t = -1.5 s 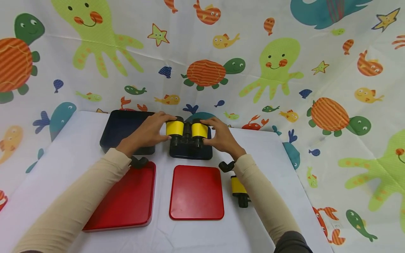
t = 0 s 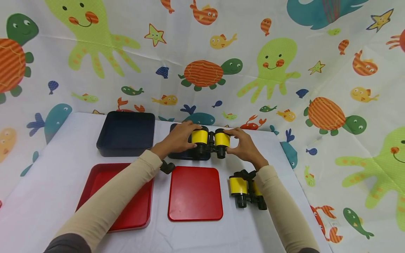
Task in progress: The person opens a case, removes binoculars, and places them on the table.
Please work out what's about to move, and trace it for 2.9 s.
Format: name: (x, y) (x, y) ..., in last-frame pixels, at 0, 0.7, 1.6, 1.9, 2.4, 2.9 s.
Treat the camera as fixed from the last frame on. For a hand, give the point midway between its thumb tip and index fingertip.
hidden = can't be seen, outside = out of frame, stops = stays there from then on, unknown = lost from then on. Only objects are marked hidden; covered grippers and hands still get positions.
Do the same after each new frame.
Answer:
yellow and black binoculars: (211, 141) (221, 142) (232, 147) (234, 148) (236, 150) (237, 151)
left hand: (196, 137) (207, 138) (220, 143) (222, 144) (224, 146) (225, 147)
right hand: (221, 140) (232, 142) (242, 146) (244, 147) (246, 149) (247, 150)

